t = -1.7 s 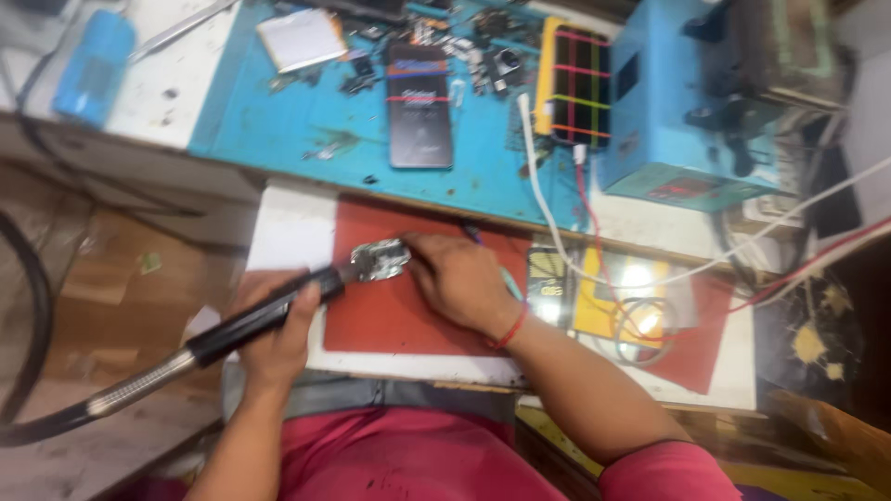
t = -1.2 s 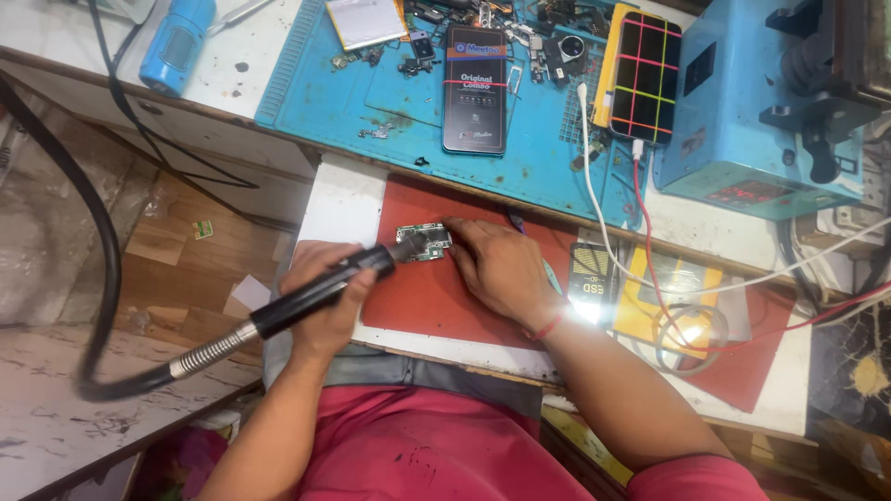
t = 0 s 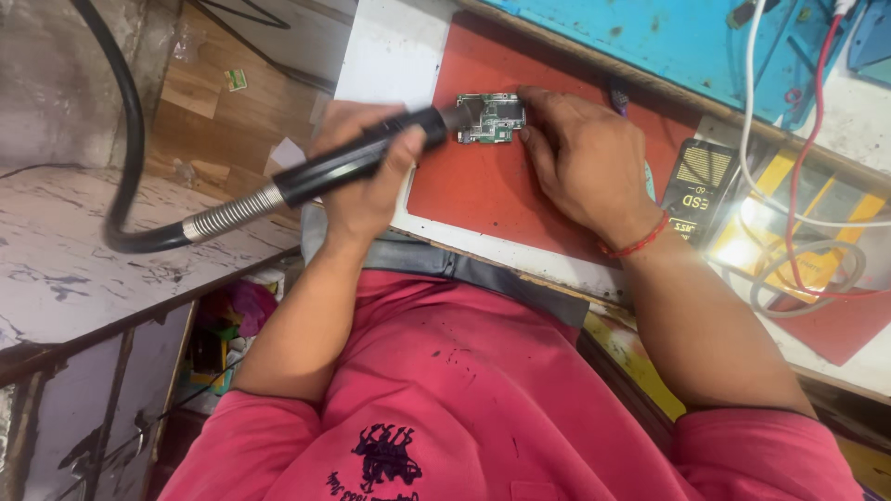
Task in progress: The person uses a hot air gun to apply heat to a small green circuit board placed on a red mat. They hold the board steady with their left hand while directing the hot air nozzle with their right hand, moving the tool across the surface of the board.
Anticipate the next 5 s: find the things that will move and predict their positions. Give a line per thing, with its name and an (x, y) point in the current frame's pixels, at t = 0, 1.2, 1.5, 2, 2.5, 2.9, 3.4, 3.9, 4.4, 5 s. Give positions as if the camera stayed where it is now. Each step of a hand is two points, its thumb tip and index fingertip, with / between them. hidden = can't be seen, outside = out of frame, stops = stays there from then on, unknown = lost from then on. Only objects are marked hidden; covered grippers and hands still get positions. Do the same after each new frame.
black hot air gun with hose: (356, 159) (360, 148) (383, 203) (365, 155) (355, 161) (358, 158) (356, 149) (343, 144) (338, 143) (364, 160)
left hand: (420, 140)/(404, 114) (420, 147)/(404, 114) (439, 192)/(428, 172) (431, 147)/(417, 125) (420, 145)/(404, 123) (417, 136)/(399, 114) (420, 140)/(402, 113) (404, 137)/(395, 112) (399, 131)/(385, 107) (424, 146)/(410, 121)
right hand: (526, 129)/(521, 92) (537, 114)/(532, 75) (539, 181)/(536, 145) (543, 142)/(537, 103) (529, 137)/(525, 98) (522, 131)/(517, 95) stops

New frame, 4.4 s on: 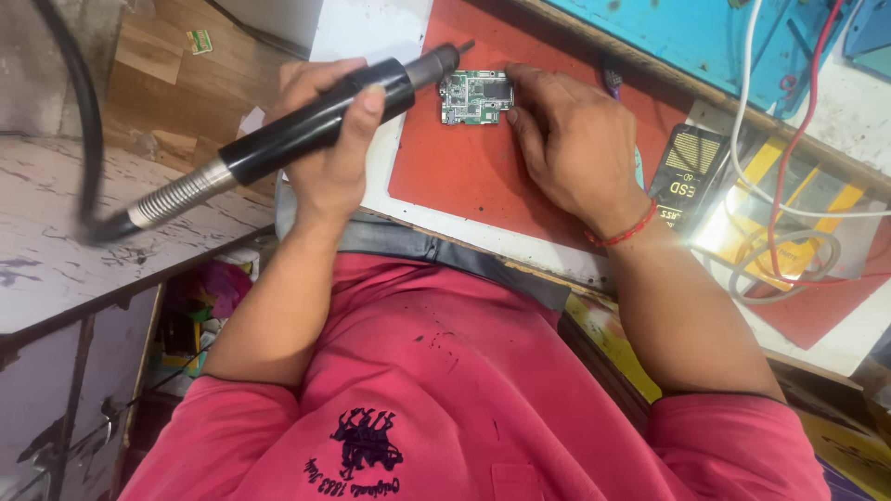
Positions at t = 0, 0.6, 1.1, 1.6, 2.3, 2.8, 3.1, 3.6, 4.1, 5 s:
black hot air gun with hose: (315, 122) (345, 143) (342, 144) (347, 146) (346, 140) (342, 140) (346, 139) (336, 132) (338, 128) (356, 145)
left hand: (383, 111)/(367, 85) (411, 129)/(395, 101) (410, 127)/(392, 96) (414, 134)/(395, 100) (423, 133)/(402, 97) (419, 135)/(400, 95) (414, 123)/(390, 86) (402, 112)/(384, 85) (401, 108)/(381, 84) (421, 128)/(399, 94)

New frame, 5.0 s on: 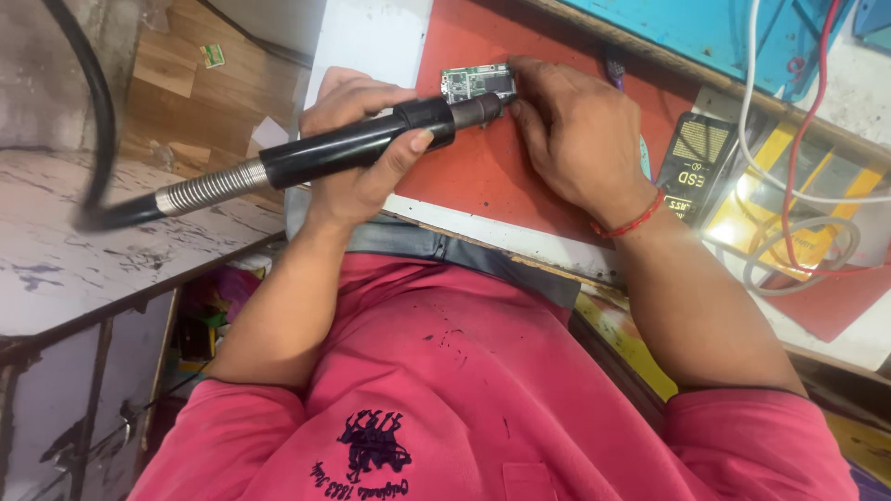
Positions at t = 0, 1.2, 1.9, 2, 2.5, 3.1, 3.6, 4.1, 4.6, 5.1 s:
black hot air gun with hose: (358, 145) (331, 131) (329, 125) (344, 131) (324, 126) (338, 138) (337, 138) (336, 132) (333, 128) (323, 113)
left hand: (422, 126)/(400, 92) (405, 115)/(384, 82) (396, 113)/(379, 84) (414, 124)/(395, 91) (396, 118)/(379, 86) (399, 117)/(382, 89) (396, 116)/(382, 87) (400, 111)/(383, 86) (401, 111)/(385, 87) (395, 104)/(378, 76)

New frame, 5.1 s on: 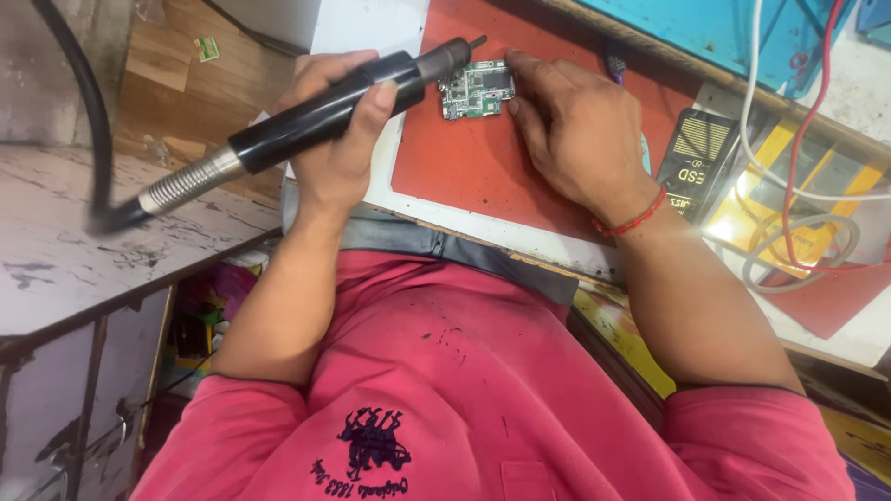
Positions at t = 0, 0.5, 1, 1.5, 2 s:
black hot air gun with hose: (326, 113) (324, 113) (338, 126) (343, 134) (342, 137)
left hand: (399, 104)/(381, 75) (398, 108)/(384, 86) (414, 115)/(401, 88) (412, 118)/(395, 90) (401, 123)/(384, 98)

